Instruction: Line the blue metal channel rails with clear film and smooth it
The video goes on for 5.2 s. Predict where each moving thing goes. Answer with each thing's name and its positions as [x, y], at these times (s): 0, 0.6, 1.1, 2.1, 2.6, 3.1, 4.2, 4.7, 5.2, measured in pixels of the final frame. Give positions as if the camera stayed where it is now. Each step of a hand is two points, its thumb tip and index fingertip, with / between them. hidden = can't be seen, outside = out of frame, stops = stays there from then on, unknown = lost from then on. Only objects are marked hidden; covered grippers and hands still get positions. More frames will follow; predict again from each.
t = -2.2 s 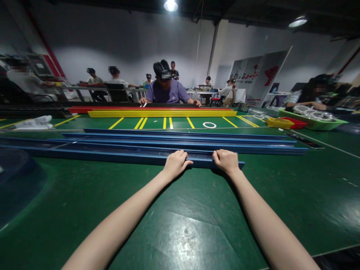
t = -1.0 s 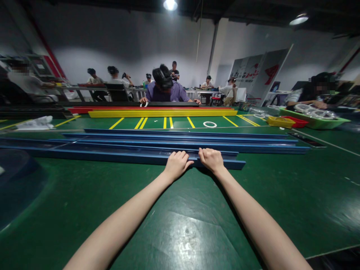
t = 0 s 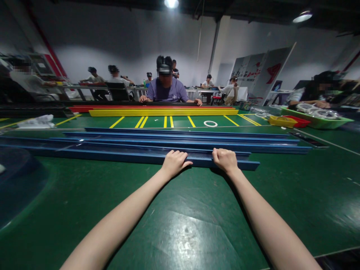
blue metal channel rail: [136, 154] [136, 155] [136, 155] [136, 154] [135, 154] [136, 154] [137, 155] [146, 156] [149, 156]
right hand: [214, 150]/[216, 157] [214, 150]/[217, 157] [212, 151]/[215, 158] [207, 152]/[211, 161] [200, 150]/[203, 155] [195, 149]/[197, 155] [197, 149]/[198, 155] [212, 150]/[214, 157] [215, 150]/[218, 157]

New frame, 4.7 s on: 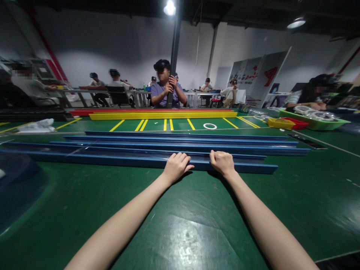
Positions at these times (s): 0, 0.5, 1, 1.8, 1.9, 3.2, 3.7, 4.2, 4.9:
blue metal channel rail: [146, 159] [149, 160] [149, 160] [149, 159] [149, 159] [148, 159] [148, 160] [148, 160] [159, 161]
right hand: [212, 152]/[214, 160] [215, 152]/[218, 159] [214, 153]/[217, 160] [205, 156]/[207, 162] [205, 156]/[207, 162] [197, 153]/[200, 159] [197, 153]/[199, 159] [196, 153]/[199, 159] [214, 153]/[216, 161]

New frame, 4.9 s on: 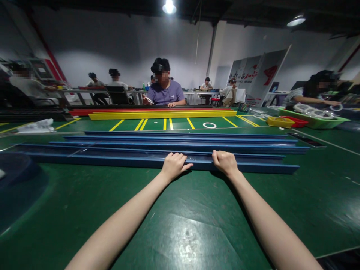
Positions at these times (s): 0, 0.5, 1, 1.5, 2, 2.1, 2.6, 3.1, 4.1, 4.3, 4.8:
right hand: [213, 152]/[216, 160] [213, 152]/[216, 160] [213, 152]/[215, 160] [212, 152]/[215, 160] [213, 153]/[215, 161] [213, 152]/[215, 160] [212, 152]/[215, 160] [211, 152]/[214, 159] [197, 153]/[200, 159] stops

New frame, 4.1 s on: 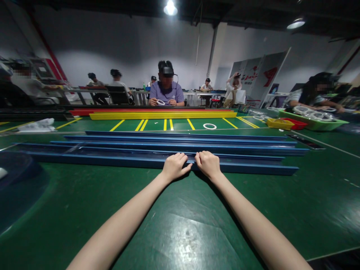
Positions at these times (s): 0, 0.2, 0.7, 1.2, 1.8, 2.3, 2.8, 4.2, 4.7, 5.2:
blue metal channel rail: [159, 160] [159, 161] [160, 161] [164, 161] [175, 162] stops
right hand: [198, 154]/[200, 160] [197, 154]/[199, 160] [198, 152]/[200, 159] [205, 152]/[207, 160] [220, 153]/[223, 160] [220, 153]/[223, 160] [221, 153]/[223, 160] [215, 154]/[219, 160] [200, 154]/[203, 160] [198, 154]/[202, 160]

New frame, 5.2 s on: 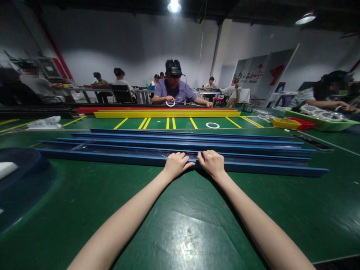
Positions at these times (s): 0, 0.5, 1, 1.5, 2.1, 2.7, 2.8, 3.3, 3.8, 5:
blue metal channel rail: [179, 160] [179, 161] [186, 161] [189, 161] [189, 161] [189, 161] [189, 161] [189, 160] [187, 160] [193, 161]
right hand: [200, 153]/[205, 159] [203, 152]/[205, 158] [211, 153]/[213, 159] [224, 153]/[226, 160] [224, 153]/[226, 159] [221, 153]/[224, 160] [221, 153]/[224, 160] [219, 154]/[223, 160] [208, 155]/[211, 160] [210, 153]/[212, 160]

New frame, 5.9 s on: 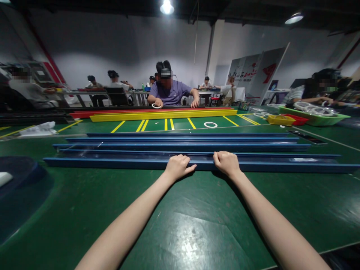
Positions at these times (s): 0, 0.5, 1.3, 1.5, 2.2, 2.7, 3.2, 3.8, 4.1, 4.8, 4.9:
left hand: [195, 166]/[187, 165] [195, 166]/[186, 166] [195, 166]/[187, 164] [196, 165]/[190, 162] [196, 166]/[191, 159] [194, 165]/[188, 162] [181, 166]/[175, 161] [177, 165]/[170, 164] stops
right hand: [215, 154]/[217, 161] [214, 154]/[216, 161] [213, 154]/[216, 162] [213, 154]/[216, 162] [209, 156]/[213, 162] [209, 155]/[211, 160] [196, 152]/[199, 158] [193, 152]/[196, 159] stops

